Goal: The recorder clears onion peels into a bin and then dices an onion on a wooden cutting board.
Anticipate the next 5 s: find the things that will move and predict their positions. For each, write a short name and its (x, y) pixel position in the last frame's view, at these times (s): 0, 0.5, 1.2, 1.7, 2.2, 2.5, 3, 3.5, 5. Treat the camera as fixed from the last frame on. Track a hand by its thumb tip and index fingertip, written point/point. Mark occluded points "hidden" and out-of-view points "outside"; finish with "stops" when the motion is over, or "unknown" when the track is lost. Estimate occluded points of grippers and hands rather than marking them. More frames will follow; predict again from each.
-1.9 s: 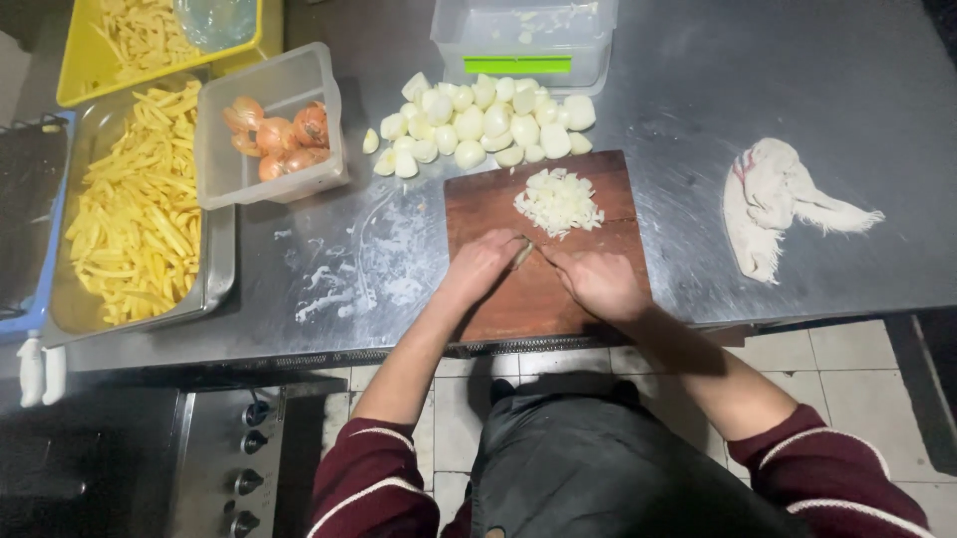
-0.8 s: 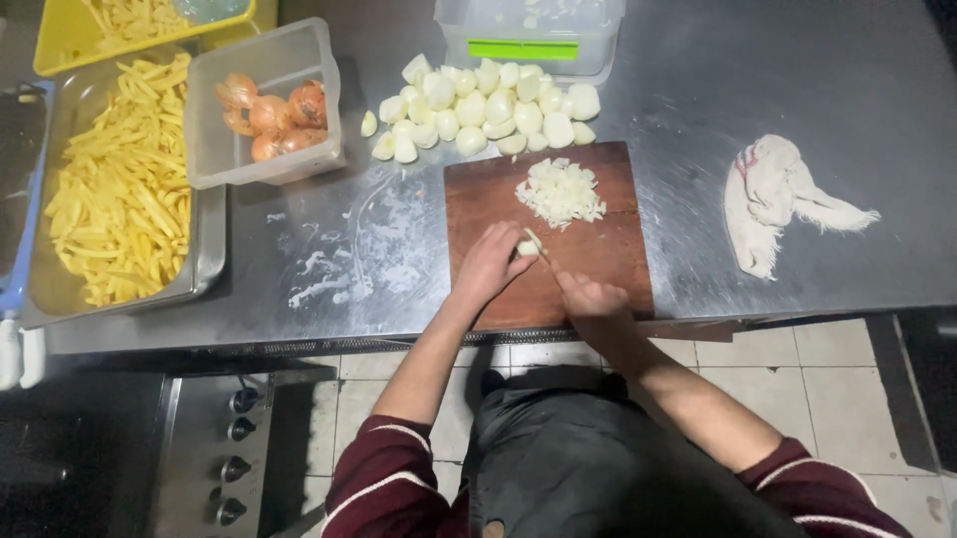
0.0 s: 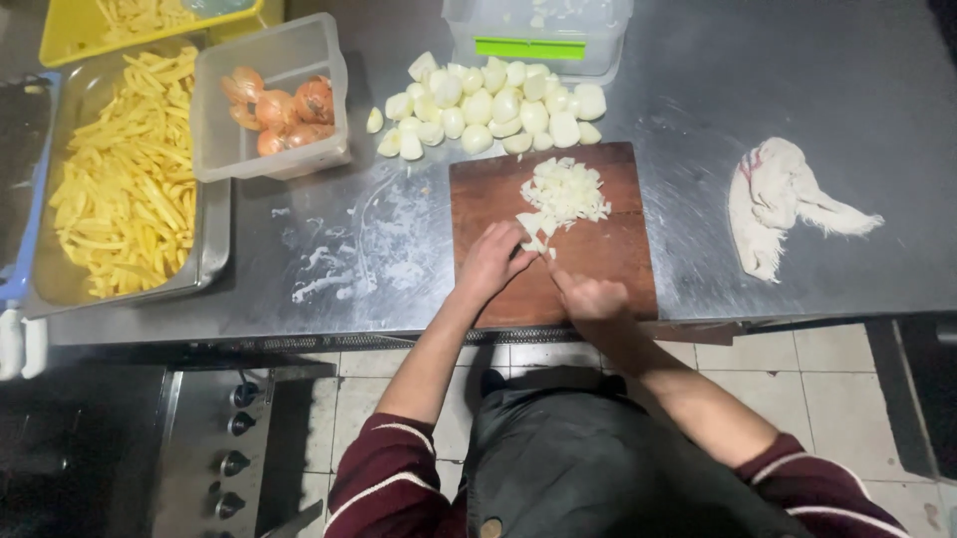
small kitchen knife: (547, 259) (544, 258) (564, 254) (571, 222) (547, 216) (544, 243) (533, 248) (533, 254) (524, 262)
peeled onion half: (477, 139) (477, 139) (477, 139) (479, 141) (505, 225) (518, 245) stops
left hand: (533, 253)/(524, 237) (530, 251)/(522, 241) (510, 212)/(503, 204) (485, 151)/(469, 129) (508, 234)/(496, 210) (517, 263)/(513, 230) (508, 261)/(515, 241) (509, 263)/(512, 245) (507, 263)/(508, 254)
right hand: (560, 283)/(551, 257) (562, 285)/(550, 258) (575, 282)/(583, 266) (583, 238)/(596, 235) (566, 230)/(576, 226) (565, 261)/(562, 237) (556, 269)/(543, 246) (554, 277)/(542, 256) (555, 285)/(531, 255)

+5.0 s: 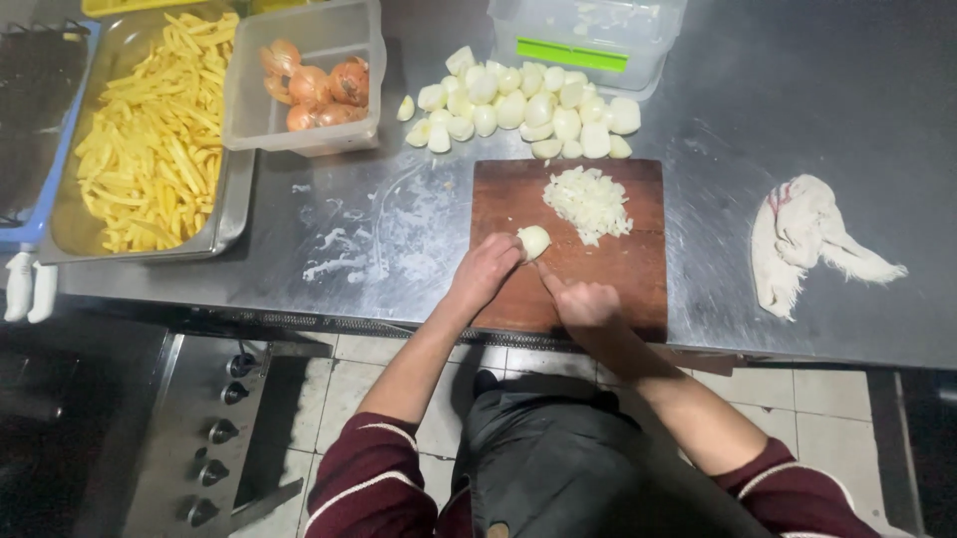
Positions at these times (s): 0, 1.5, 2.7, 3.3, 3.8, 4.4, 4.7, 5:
small kitchen knife: (535, 265) (589, 234) (554, 240) (552, 241) (554, 245) (561, 254) (546, 231) (556, 233)
left hand: (518, 264)/(520, 255) (542, 261)/(537, 219) (545, 252)/(539, 222) (543, 249)/(538, 223) (544, 249)/(539, 225) (544, 253)/(538, 228) stops
right hand: (564, 290)/(543, 258) (608, 274)/(607, 261) (569, 261)/(567, 254) (572, 268)/(568, 253) (567, 268)/(563, 254) (574, 274)/(569, 254) (564, 256)/(556, 239) (572, 255)/(566, 237)

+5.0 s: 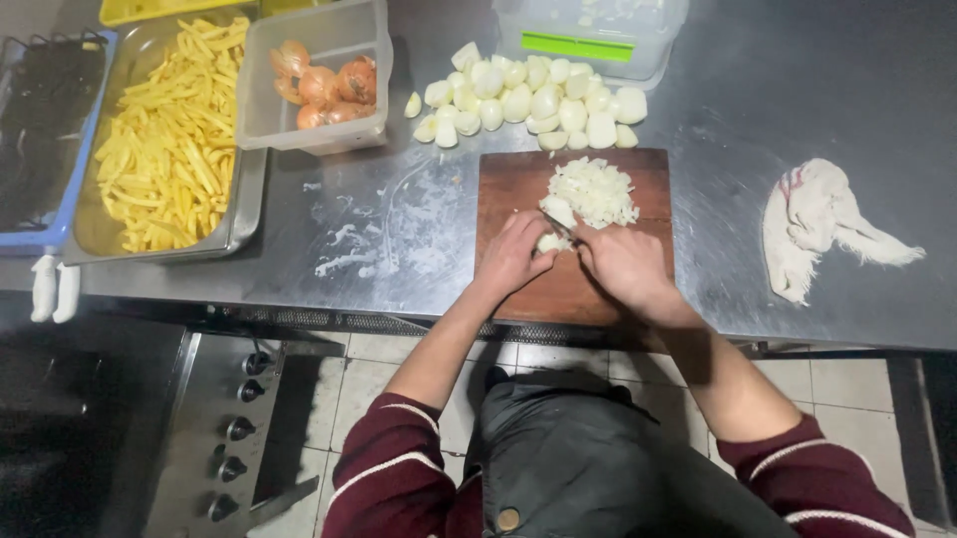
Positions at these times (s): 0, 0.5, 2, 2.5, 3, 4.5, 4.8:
small kitchen knife: (562, 229) (553, 229) (559, 259) (550, 255) (546, 250) (582, 269) (576, 247)
left hand: (552, 253)/(548, 230) (548, 254)/(545, 234) (545, 252)/(541, 236) (541, 251)/(537, 241) (539, 250)/(533, 241) (523, 242)/(505, 245) (539, 279)/(536, 257)
right hand: (579, 251)/(572, 232) (575, 252)/(564, 234) (576, 279)/(571, 263) (573, 282)/(561, 257) (573, 278)/(561, 255) (607, 275)/(614, 270) (600, 266)/(612, 264)

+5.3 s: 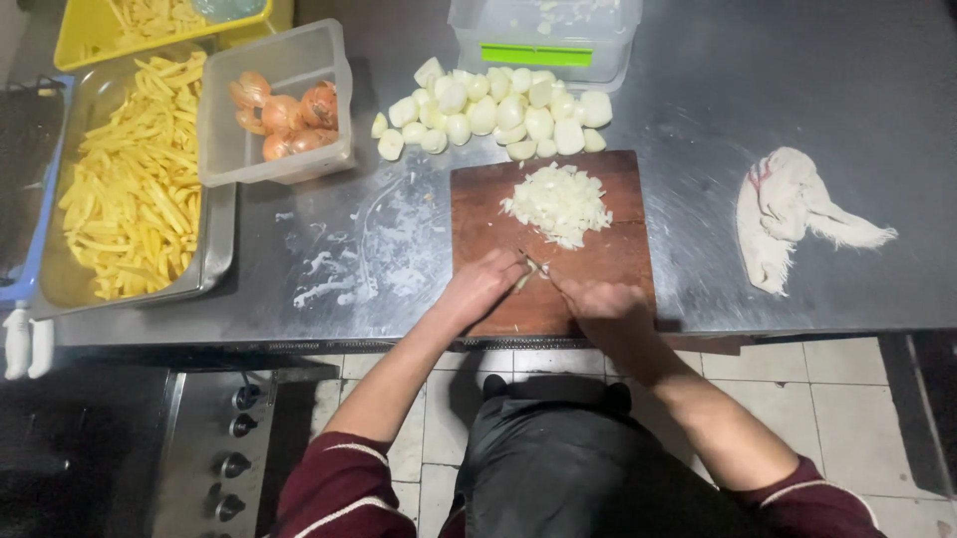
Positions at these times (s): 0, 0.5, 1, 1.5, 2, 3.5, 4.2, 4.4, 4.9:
small kitchen knife: (540, 269) (536, 271) (539, 274) (531, 275) (525, 279) (536, 279) (534, 265) (523, 258) (523, 262)
left hand: (512, 287)/(524, 270) (517, 289)/(524, 271) (515, 288)/(518, 277) (511, 285)/(516, 275) (507, 283)/(510, 277) (521, 273)/(513, 252) (522, 273)/(513, 253) stops
right hand: (566, 294)/(555, 275) (560, 293)/(546, 268) (557, 296)/(540, 275) (552, 297)/(538, 275) (552, 298)/(533, 271) (561, 305)/(552, 282) (567, 304)/(551, 276) (553, 295)/(536, 265) (555, 298)/(541, 271)

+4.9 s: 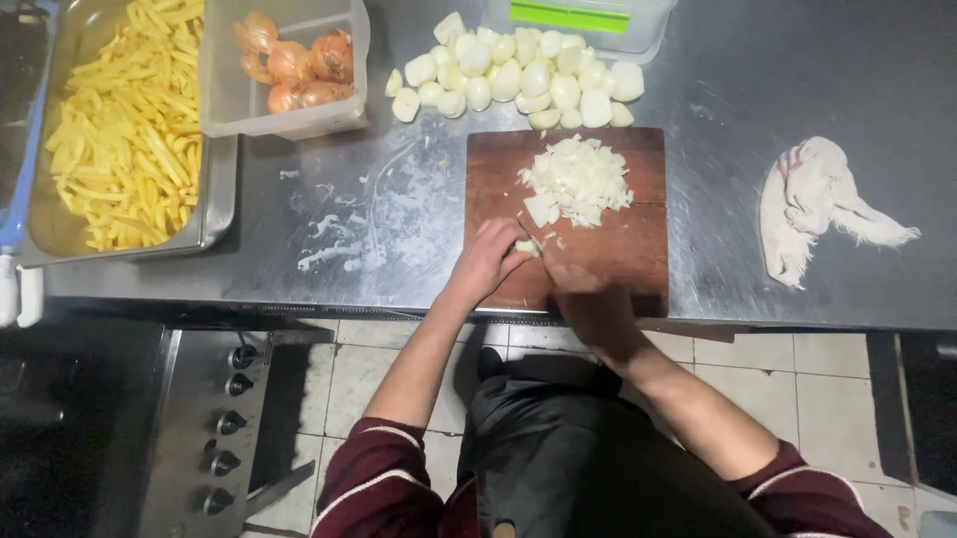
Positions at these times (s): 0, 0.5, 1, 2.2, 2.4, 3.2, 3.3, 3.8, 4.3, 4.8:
small kitchen knife: (532, 241) (533, 250) (532, 249) (542, 231) (552, 231) (553, 253) (543, 250) (535, 252) (535, 256) (530, 258)
peeled onion half: hidden hidden hidden hidden (435, 107) (516, 250) stops
left hand: (529, 257)/(523, 237) (525, 247)/(517, 231) (525, 250)/(517, 235) (410, 126)/(383, 106) (438, 128)/(441, 97) (521, 268)/(513, 244) (513, 266)/(519, 247) (514, 266)/(520, 246) (519, 265)/(519, 252) (514, 266)/(513, 258)
right hand: (563, 280)/(550, 251) (559, 290)/(547, 262) (551, 282)/(539, 255) (558, 256)/(566, 253) (571, 254)/(582, 255) (571, 283)/(567, 258) (569, 282)/(563, 266) (566, 287)/(548, 258) (564, 289)/(543, 260) (564, 287)/(541, 251)

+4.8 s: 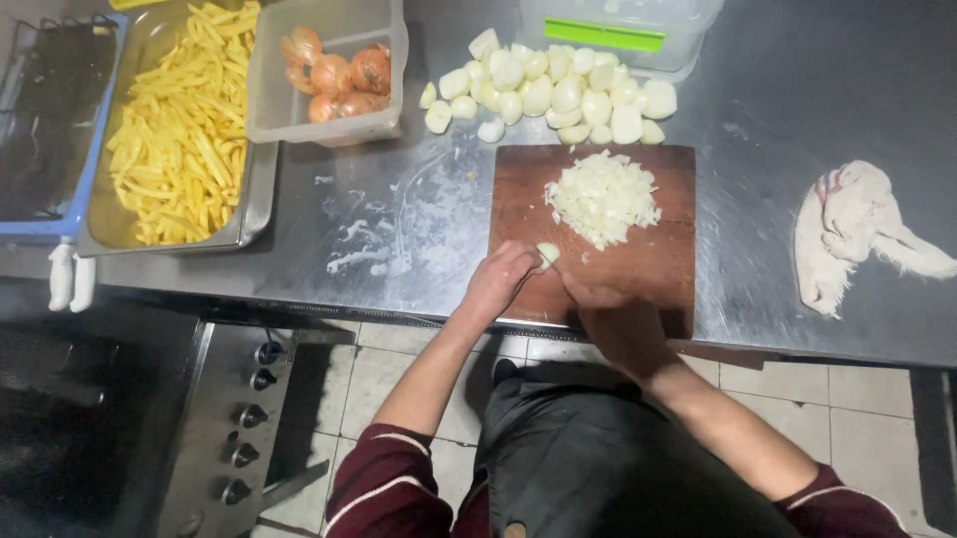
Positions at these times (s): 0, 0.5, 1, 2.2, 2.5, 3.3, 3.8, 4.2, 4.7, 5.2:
small kitchen knife: (553, 266) (544, 269) (584, 254) (566, 254) (577, 250) (562, 253) (554, 249) (584, 259) (575, 249) (567, 228)
small peeled onion piece: (490, 130) (490, 130) (490, 130) (490, 130) (490, 130) (490, 130) (490, 130) (490, 130) (499, 193) (507, 254)
left hand: (537, 273)/(536, 266) (528, 270)/(532, 267) (557, 264)/(553, 232) (557, 262)/(554, 244) (560, 262)/(551, 242) (552, 254)/(546, 243) (549, 251)/(542, 244) (526, 187)/(527, 173) (533, 189)/(526, 180) (526, 251)/(511, 227)
right hand: (586, 296)/(564, 259) (586, 292)/(569, 261) (602, 283)/(592, 252) (584, 278)/(574, 250) (595, 286)/(585, 252) (596, 265)/(580, 239) (600, 288)/(585, 264) (612, 289)/(620, 275) (597, 258)/(613, 250) (598, 245)/(617, 240)

